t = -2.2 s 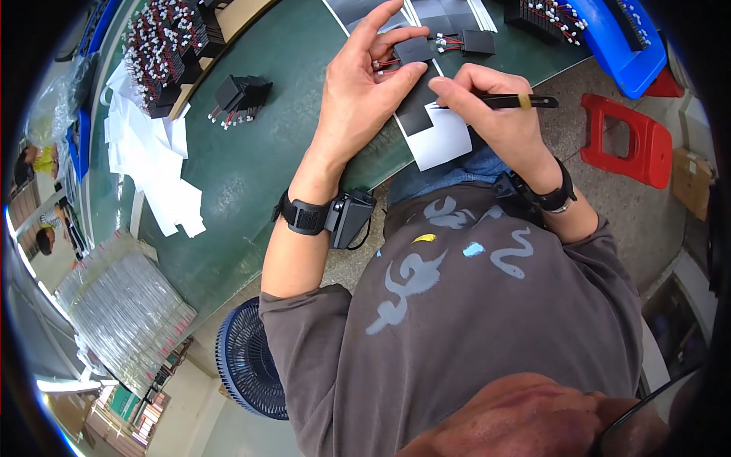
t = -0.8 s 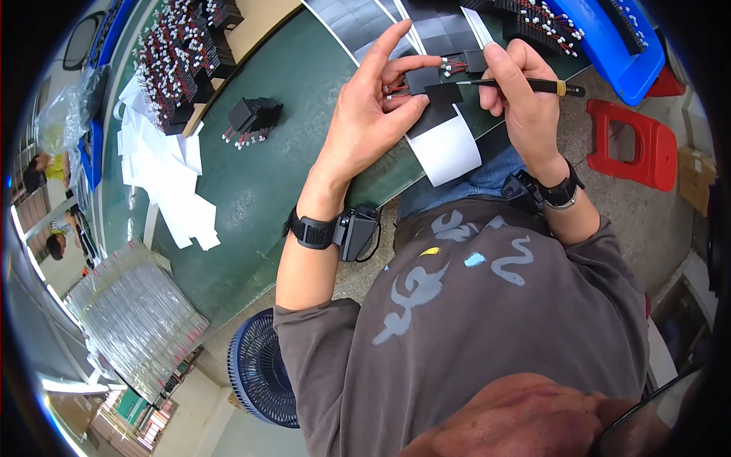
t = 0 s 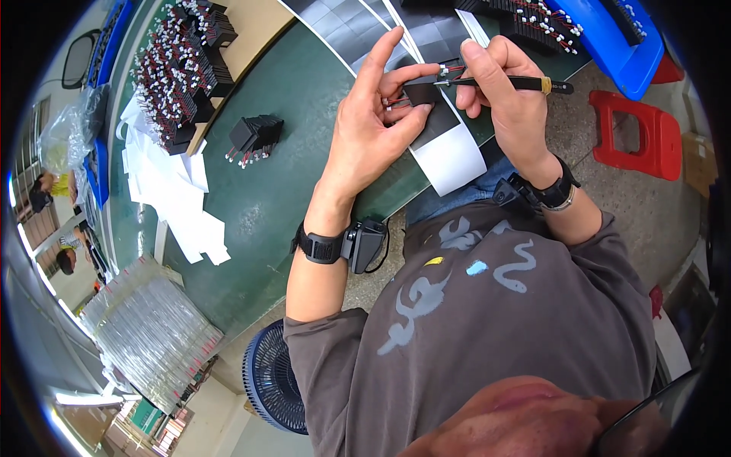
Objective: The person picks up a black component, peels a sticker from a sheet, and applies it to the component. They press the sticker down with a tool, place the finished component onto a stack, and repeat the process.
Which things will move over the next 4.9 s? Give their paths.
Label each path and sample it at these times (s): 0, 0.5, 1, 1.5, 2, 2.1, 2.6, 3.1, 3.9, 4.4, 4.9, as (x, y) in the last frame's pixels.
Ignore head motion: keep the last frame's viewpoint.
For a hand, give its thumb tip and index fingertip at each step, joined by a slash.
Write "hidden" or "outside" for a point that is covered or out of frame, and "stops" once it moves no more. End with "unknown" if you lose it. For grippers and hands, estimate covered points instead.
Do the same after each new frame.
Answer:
black tweezers: (514, 83) (514, 84) (515, 84) (515, 84) (511, 85) (513, 84) (513, 87) (509, 98) (478, 125) (502, 122) (556, 96)
black wired component: (420, 91) (420, 91) (420, 90) (422, 90) (422, 91) (422, 90) (421, 91) (421, 92) (414, 90) (436, 95) (494, 51)

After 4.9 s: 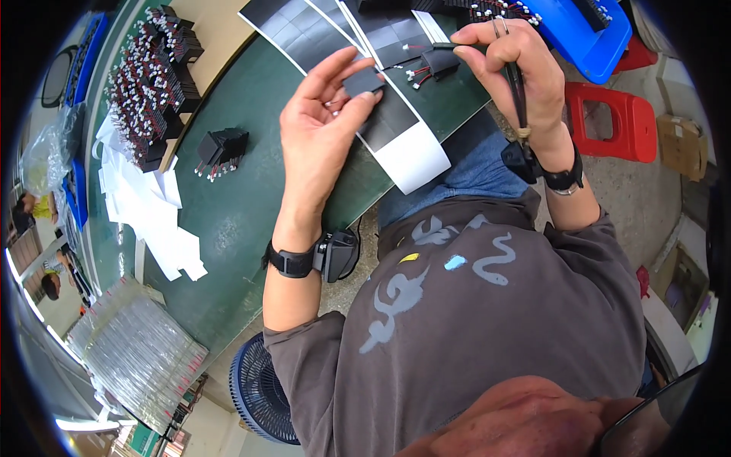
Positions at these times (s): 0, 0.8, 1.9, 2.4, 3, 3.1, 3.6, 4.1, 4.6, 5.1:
black tweezers: (515, 86) (515, 159) (510, 100) (521, 106) (506, 94) (496, 99) (479, 107) (473, 101) (501, 79) (478, 65)
black wired component: (445, 46) (425, 51) stops
black wired component: (362, 82) (367, 86) (361, 87) (390, 98) (398, 102) (397, 100) stops
black square sticker: hidden hidden hidden hidden hidden hidden (421, 138) (421, 138) (419, 103) (401, 100)
left hand: (373, 98)/(355, 49) (376, 93)/(367, 62) (375, 95)/(369, 64) (403, 117)/(401, 79) (406, 117)/(406, 78) (406, 115)/(405, 76) (404, 117)/(400, 79) (404, 119)/(401, 80) (401, 119)/(402, 79) (390, 119)/(402, 76)
right hand: (460, 63)/(488, 66) (454, 137)/(480, 132) (462, 83)/(482, 83) (502, 82)/(470, 98) (457, 108)/(453, 105) (447, 115)/(452, 113) (427, 118)/(449, 115) (428, 112)/(448, 114) (465, 62)/(471, 82) (445, 56)/(455, 74)

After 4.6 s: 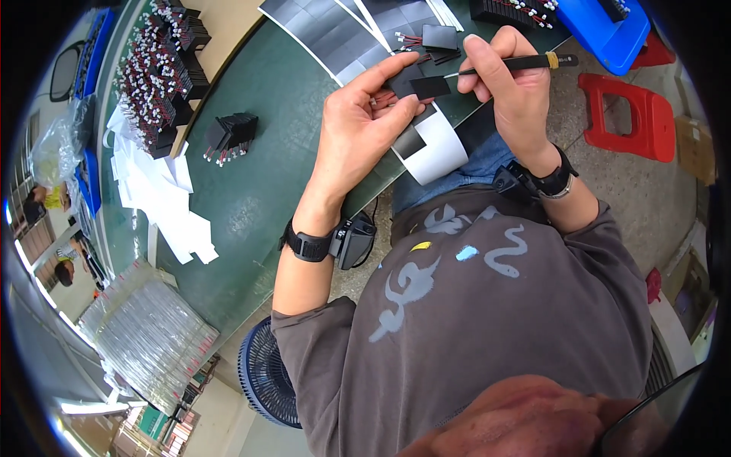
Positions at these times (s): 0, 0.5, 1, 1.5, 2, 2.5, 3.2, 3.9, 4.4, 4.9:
black tweezers: (516, 64) (492, 48) (486, 50) stops
black square sticker: (431, 87) (410, 83) stops
right hand: (478, 45)/(485, 66) (456, 38)/(468, 57) (439, 42)/(451, 61) (437, 42)/(449, 59) (444, 38)/(456, 57) (438, 42)/(449, 60) stops

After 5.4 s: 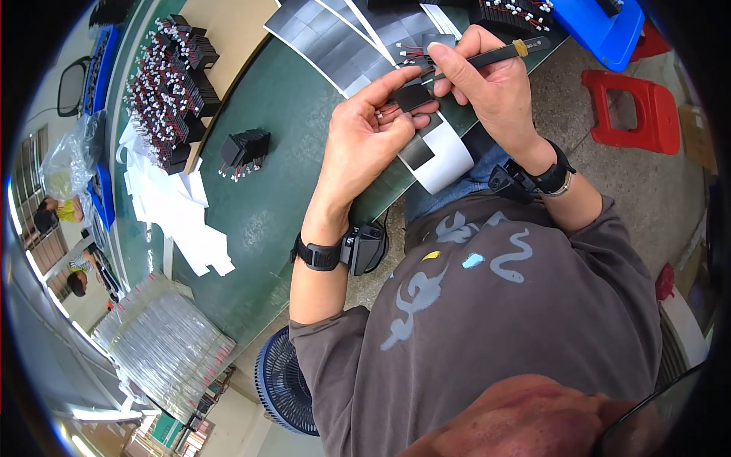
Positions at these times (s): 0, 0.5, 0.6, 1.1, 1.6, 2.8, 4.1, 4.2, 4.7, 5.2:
black tweezers: (487, 58) (488, 56) (487, 56) (487, 56) (485, 56) (486, 60) (494, 74) (527, 62) (476, 115) (479, 107)
black wired component: (412, 95) (412, 95) (411, 95) (412, 95) (411, 95) (414, 98) (453, 52) (438, 42) stops
black wired component: hidden hidden hidden hidden hidden hidden (391, 95) (393, 103) (407, 101) (406, 99)
left hand: (408, 118)/(418, 73) (407, 118)/(415, 73) (408, 118)/(416, 72) (407, 119)/(416, 73) (407, 118)/(417, 72) (410, 118)/(419, 76) (383, 85)/(390, 72) (387, 89)/(397, 74) (399, 91)/(415, 73) (398, 90)/(415, 73)
right hand: (438, 57)/(450, 72) (441, 54)/(453, 69) (438, 54)/(451, 71) (439, 53)/(451, 71) (436, 54)/(449, 72) (433, 57)/(448, 70) (461, 56)/(469, 41) (490, 67)/(493, 55) (443, 125)/(452, 129) (434, 116)/(451, 120)

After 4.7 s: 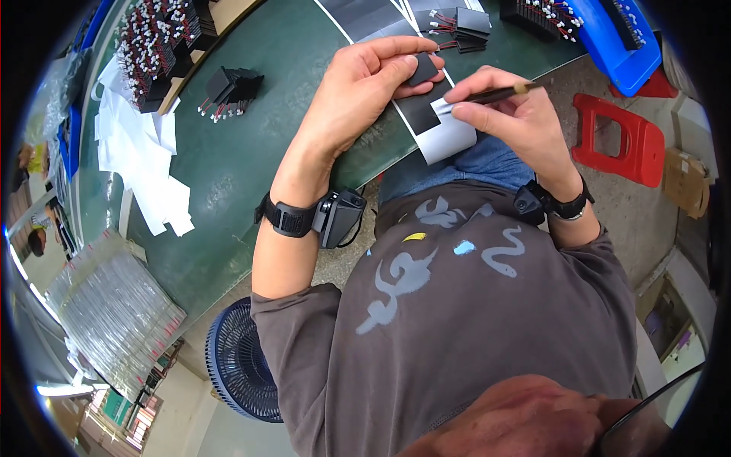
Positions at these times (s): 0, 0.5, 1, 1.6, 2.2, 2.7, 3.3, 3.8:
black tweezers: (491, 96) (494, 90) (497, 90) (508, 43) (503, 39) (501, 39) (500, 42) (523, 66)
black square sticker: (424, 120) (424, 120) (425, 114) (425, 70) (420, 74) (419, 73) (419, 73) (432, 70)
left hand: (417, 55)/(434, 45) (416, 54)/(433, 44) (417, 53)/(434, 43) (398, 75)/(430, 52) (401, 81)/(429, 54) (398, 78)/(430, 53) (398, 78)/(430, 55) (404, 64)/(429, 54)
right hand: (457, 97)/(463, 104) (447, 88)/(461, 97) (451, 91)/(468, 98) (479, 27)/(476, 46) (467, 26)/(467, 46) (463, 29)/(466, 47) (456, 34)/(463, 48) (488, 37)/(484, 54)

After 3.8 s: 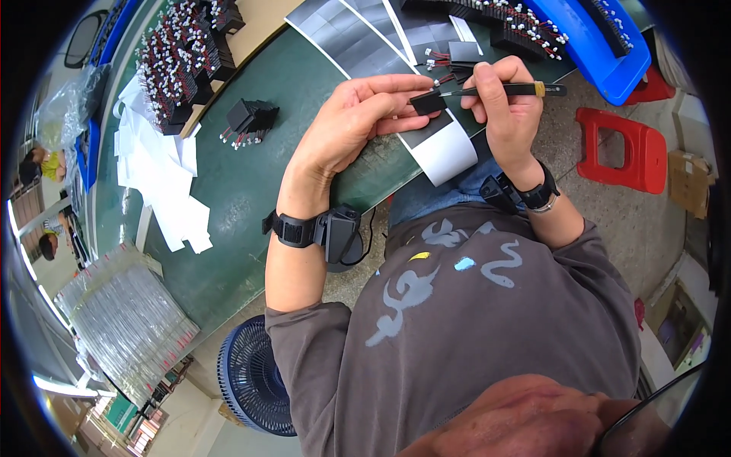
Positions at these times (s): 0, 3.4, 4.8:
black tweezers: (511, 90) (549, 103) (539, 108)
stack of black wired components: (252, 119) (300, 118) hidden
left hand: (405, 98)/(428, 86) (282, 148)/(273, 120) (246, 4)/outside
right hand: (477, 67)/(475, 83) (528, 81)/(508, 76) (519, 88)/(504, 88)

